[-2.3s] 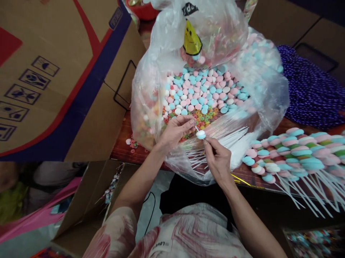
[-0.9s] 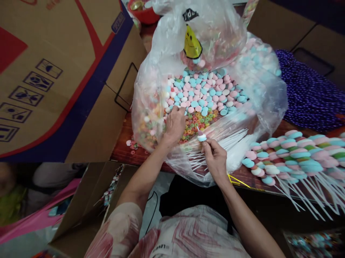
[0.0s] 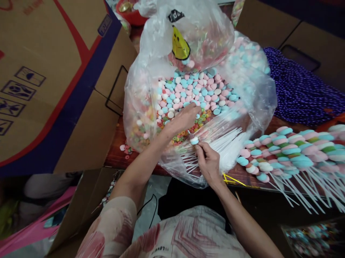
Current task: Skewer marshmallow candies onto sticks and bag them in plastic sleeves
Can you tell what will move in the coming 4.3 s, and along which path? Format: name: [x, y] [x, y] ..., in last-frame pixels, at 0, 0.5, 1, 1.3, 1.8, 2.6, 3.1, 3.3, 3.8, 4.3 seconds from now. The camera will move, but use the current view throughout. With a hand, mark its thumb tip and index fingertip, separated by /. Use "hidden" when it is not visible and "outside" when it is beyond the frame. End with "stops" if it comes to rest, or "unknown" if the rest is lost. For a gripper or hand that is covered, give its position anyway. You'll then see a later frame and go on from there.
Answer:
white stick with marshmallows: [194, 141] [197, 140] [200, 138] [199, 139] [197, 140] [195, 141] [194, 141] [194, 139] [193, 140] [200, 137]
blue and white marshmallow: [198, 112] [198, 112] [192, 129] [193, 130] [190, 125] [190, 127] [192, 131] [192, 132] [190, 133] [199, 130]
left hand: [192, 115]/[199, 116] [196, 116]/[198, 114] [194, 133]/[190, 128] [195, 132]/[190, 129] [190, 128]/[189, 121] [189, 131]/[191, 124] [187, 134]/[195, 129] [188, 136]/[196, 130] [190, 134]/[193, 129] [190, 128]/[196, 123]
right hand: [197, 146]/[194, 149] [199, 146]/[196, 149] [202, 144]/[199, 148] [201, 145]/[198, 149] [200, 146]/[196, 148] [197, 147]/[194, 151] [196, 145]/[196, 153] [195, 143]/[195, 151] [195, 147]/[192, 151] [202, 141]/[202, 151]

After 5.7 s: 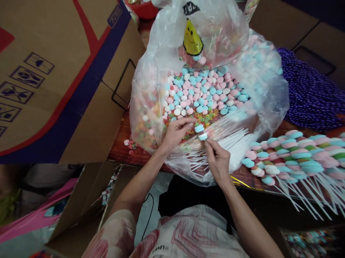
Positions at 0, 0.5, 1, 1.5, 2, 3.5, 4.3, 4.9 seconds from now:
blue and white marshmallow: [199, 128] [197, 131] [199, 136] [198, 132] [198, 132] [193, 133] [195, 133] [196, 134]
pink and white marshmallow: hidden hidden hidden hidden [178, 111] [185, 121] [191, 124] [195, 127]
left hand: [194, 124]/[197, 121] [197, 126]/[196, 125] [205, 131]/[200, 134] [178, 118]/[182, 118] [177, 115]/[179, 108] [188, 123]/[186, 119] [187, 128]/[194, 122] [190, 130]/[197, 126]
right hand: [206, 144]/[201, 142] [204, 145]/[199, 146] [204, 146]/[200, 149] [204, 145]/[202, 150] [204, 145]/[201, 150] [201, 146]/[198, 150] [201, 145]/[200, 152] [202, 145]/[200, 152]

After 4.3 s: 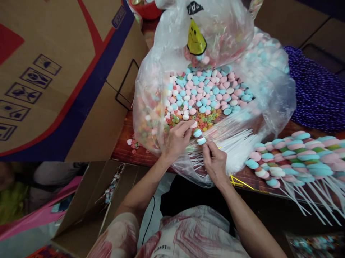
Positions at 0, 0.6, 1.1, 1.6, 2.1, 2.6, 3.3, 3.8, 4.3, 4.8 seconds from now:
white stick with marshmallows: [201, 140] [202, 141] [202, 140] [200, 145] [343, 171] hidden hidden hidden hidden hidden
pink and white marshmallow: [194, 125] [197, 128] [199, 129] [195, 132] hidden hidden hidden hidden hidden hidden
thin white stick: hidden hidden hidden hidden hidden hidden hidden [231, 162] [261, 163] [242, 161]
left hand: [189, 128]/[196, 122] [192, 130]/[200, 126] [193, 133]/[201, 128] [195, 134]/[195, 128] [199, 139]/[201, 133] [199, 138]/[201, 132] [198, 127]/[202, 124] [199, 113]/[206, 114] unknown
right hand: [204, 146]/[203, 153] [204, 146]/[203, 153] [205, 145]/[204, 154] [205, 152]/[200, 157] [344, 181]/[322, 181] outside [222, 151]/[215, 152] [233, 164]/[228, 156] [267, 168]/[257, 164] [245, 166]/[240, 164]

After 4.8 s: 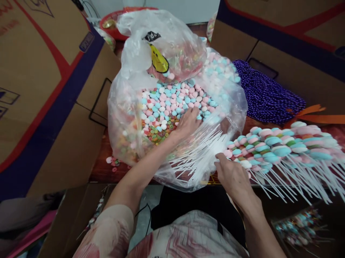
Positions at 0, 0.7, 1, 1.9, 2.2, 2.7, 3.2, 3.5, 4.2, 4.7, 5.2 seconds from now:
thin white stick: [217, 159] [191, 149] [188, 149] [183, 152] [180, 149] [191, 147] [190, 149] [187, 148] [185, 147] [183, 148] [182, 149]
light blue marshmallow: [199, 117] [181, 133] [177, 135] [177, 140] [175, 139] [189, 141] [187, 143] [184, 142] [182, 141] [179, 142] [179, 144]
left hand: [196, 121]/[200, 117] [183, 135]/[181, 130] [177, 136]/[177, 130] [177, 143]/[179, 138] [175, 143]/[177, 137] [175, 132]/[180, 128] [176, 130]/[180, 129] [178, 131]/[181, 133] [179, 134]/[178, 132] [174, 132]/[174, 130] [174, 136]/[176, 136]
right hand: [219, 163]/[216, 162] [199, 161]/[193, 157] [196, 160]/[190, 155] [186, 160]/[180, 157] [181, 154]/[176, 155] [191, 150]/[187, 153] [189, 151]/[186, 156] [187, 151]/[184, 155] [186, 151]/[182, 153] [184, 151]/[180, 154] [184, 154]/[184, 161]

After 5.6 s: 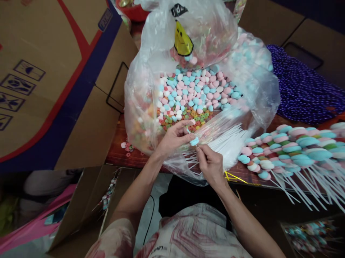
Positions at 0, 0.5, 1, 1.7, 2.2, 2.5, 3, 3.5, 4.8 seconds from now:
thin white stick: [196, 144] [206, 140] [205, 140] [203, 141] [203, 142] [200, 143] [197, 144] [195, 145] [204, 141]
light blue marshmallow: [194, 141] [206, 137] [204, 137] [203, 138] [202, 139] [199, 139] [195, 141] [194, 142] [203, 137]
orange gummy ring: [192, 136] [204, 132] [203, 132] [201, 133] [201, 134] [197, 134] [193, 136] [192, 137] [202, 133]
blue and white marshmallow: hidden hidden hidden hidden [177, 114] [183, 121] [187, 126] [191, 130] [200, 128]
left hand: [197, 136]/[194, 125] [191, 122]/[197, 120] [175, 114]/[179, 111] [175, 118]/[180, 116] [174, 117]/[177, 114] [182, 123]/[182, 119] [187, 129]/[188, 122] [188, 132]/[194, 128] [194, 120]/[198, 117]
right hand: [198, 149]/[196, 156] [206, 141]/[205, 152] [205, 143]/[204, 153] [204, 144]/[203, 153] [204, 144]/[203, 153] [201, 145]/[200, 155] [198, 147]/[199, 156] [195, 146]/[198, 156] [204, 142]/[204, 152]

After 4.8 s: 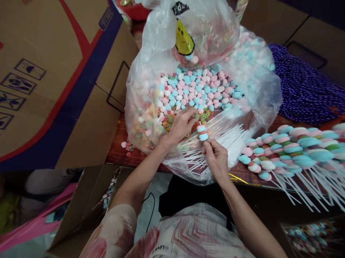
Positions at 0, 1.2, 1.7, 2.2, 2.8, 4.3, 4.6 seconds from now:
green gummy ring: hidden [190, 120] [191, 125] [194, 128] [194, 125] [198, 123] [196, 123]
white marshmallow: hidden hidden hidden [180, 115] [180, 117] [192, 120] [190, 121]
left hand: [195, 119]/[199, 117] [193, 120]/[191, 117] [196, 126]/[191, 121] [197, 126]/[190, 125] [176, 120]/[182, 116] [197, 124]/[195, 118] [195, 123]/[192, 119]
right hand: [205, 142]/[204, 152] [202, 143]/[198, 146] [201, 144]/[198, 148] [201, 141]/[200, 150] stops

